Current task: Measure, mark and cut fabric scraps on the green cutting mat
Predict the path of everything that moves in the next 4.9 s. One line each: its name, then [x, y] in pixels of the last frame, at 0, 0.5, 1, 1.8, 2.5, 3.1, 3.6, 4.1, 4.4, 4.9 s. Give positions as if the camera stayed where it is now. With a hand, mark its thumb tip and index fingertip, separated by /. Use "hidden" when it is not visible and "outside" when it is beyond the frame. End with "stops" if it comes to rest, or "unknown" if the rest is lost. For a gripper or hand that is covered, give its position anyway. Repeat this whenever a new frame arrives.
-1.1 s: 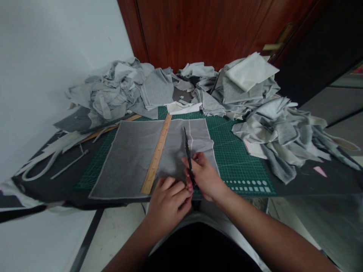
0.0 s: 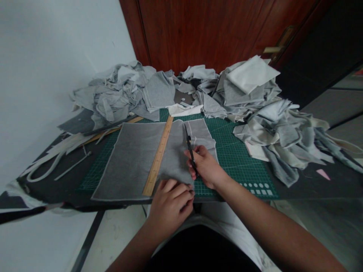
black scissors: [190, 149] [190, 146] [190, 144] [189, 140] [189, 135] [242, 166] [243, 174] [287, 161] [283, 158] [284, 157]
grey rectangular fabric panel: [149, 159] [149, 158] [149, 157] [148, 157] [147, 155] [165, 159] [193, 146] stops
small grey fabric offcut: hidden [201, 132] [201, 132] [201, 132] [201, 132] [239, 153] stops
small white fabric scrap: [185, 110] [185, 110] [185, 110] [185, 110] [185, 110] [213, 132] [209, 130] [221, 123] [217, 124] [217, 124]
left hand: [192, 198]/[195, 199] [192, 198]/[195, 198] [192, 198]/[195, 199] [192, 198]/[195, 198] [193, 198]/[195, 198] [197, 177]/[201, 162] [205, 140]/[206, 142] [210, 121]/[212, 114] [186, 126]/[189, 120] [168, 131]/[170, 124]
right hand: [184, 149]/[193, 151] [183, 145]/[191, 147] [182, 141]/[190, 144] [182, 137]/[188, 140] [183, 137]/[191, 136] [240, 172]/[246, 164] [276, 192]/[261, 179] [299, 175]/[303, 171] [288, 174]/[291, 167] [279, 171]/[278, 164]

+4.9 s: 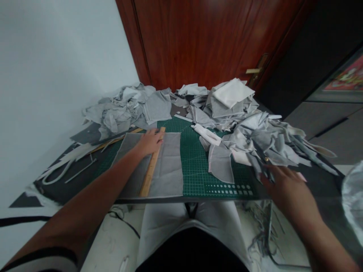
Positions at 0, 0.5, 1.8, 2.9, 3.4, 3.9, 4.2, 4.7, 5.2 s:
black scissors: [265, 162] [272, 172] stops
wooden ruler: [153, 162] [128, 138] [99, 152] stops
grey rectangular fabric panel: [159, 166] [153, 169] [171, 131] [172, 161] [172, 162] [172, 167] [170, 169] [182, 157] [170, 159]
left hand: [164, 141]/[166, 134] [130, 150]/[136, 144] [129, 102]/[126, 102] [147, 147]/[143, 151] [149, 150]/[146, 151] [142, 159]/[139, 158] [137, 158]/[134, 158] [116, 154]/[115, 145] [142, 145]/[143, 135]
right hand: [257, 173]/[258, 167] [177, 215]/[171, 184] [199, 97]/[200, 98] [197, 146]/[197, 147] [195, 149]/[195, 148] [198, 156]/[197, 155] [198, 156]/[200, 155] [233, 150]/[239, 143] [200, 145]/[199, 137]

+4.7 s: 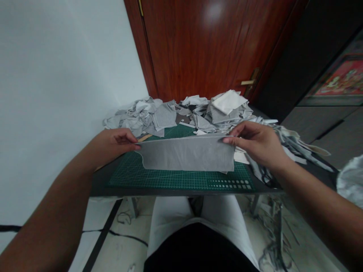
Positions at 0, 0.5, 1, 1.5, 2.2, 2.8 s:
grey rectangular fabric panel: [187, 154] [177, 159] [176, 162] [168, 165] [164, 166] [167, 167]
left hand: [139, 149]/[137, 144] [154, 146]/[155, 138] [154, 166]/[157, 157] [138, 181]/[142, 175] [149, 155]/[153, 157] [156, 164]/[155, 159]
right hand: [223, 141]/[229, 138] [202, 145]/[201, 139] [195, 167]/[198, 156] [145, 200]/[144, 185] [174, 156]/[175, 161] [168, 157]/[168, 156]

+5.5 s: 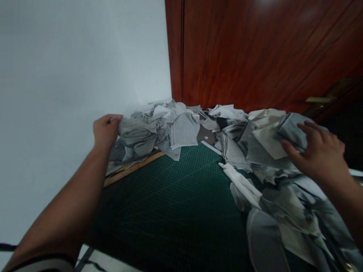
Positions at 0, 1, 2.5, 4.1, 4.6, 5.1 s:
grey rectangular fabric panel: [295, 130] [329, 149] stops
large wrinkled light grey fabric: hidden [255, 228] [263, 196] [199, 197] [264, 147] [249, 140]
right hand: [283, 142]/[296, 125] [256, 166]/[250, 172] [356, 147]/[343, 163] unknown

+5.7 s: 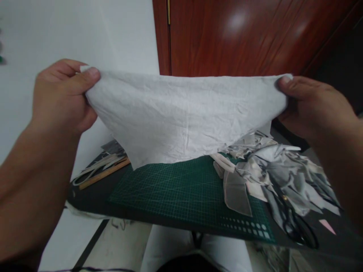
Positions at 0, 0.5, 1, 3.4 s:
large wrinkled light grey fabric: [184, 116] [186, 126] [182, 194] [189, 193]
left hand: [98, 75]/[88, 71] [120, 90]/[110, 90] [116, 206]/[112, 203] [153, 159]/[146, 160]
right hand: [274, 87]/[278, 86] [260, 99]/[264, 95] [249, 235]/[243, 232] unknown

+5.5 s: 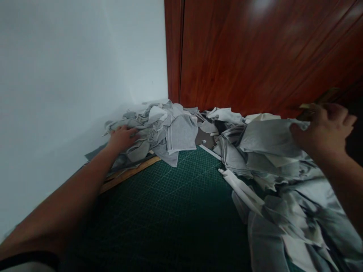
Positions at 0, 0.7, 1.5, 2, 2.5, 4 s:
large wrinkled light grey fabric: [271, 138] [268, 139] [280, 141] stops
narrow light grey fabric scrap: hidden hidden hidden [156, 121] hidden [245, 261]
left hand: [139, 137]/[137, 132] [117, 134]/[119, 133] [138, 132]/[136, 124] [152, 125]/[150, 120] unknown
right hand: [278, 123]/[296, 111] [286, 131]/[293, 123] [249, 217]/[245, 190] [279, 259]/[275, 236] [255, 225]/[249, 206] [267, 218]/[249, 202]

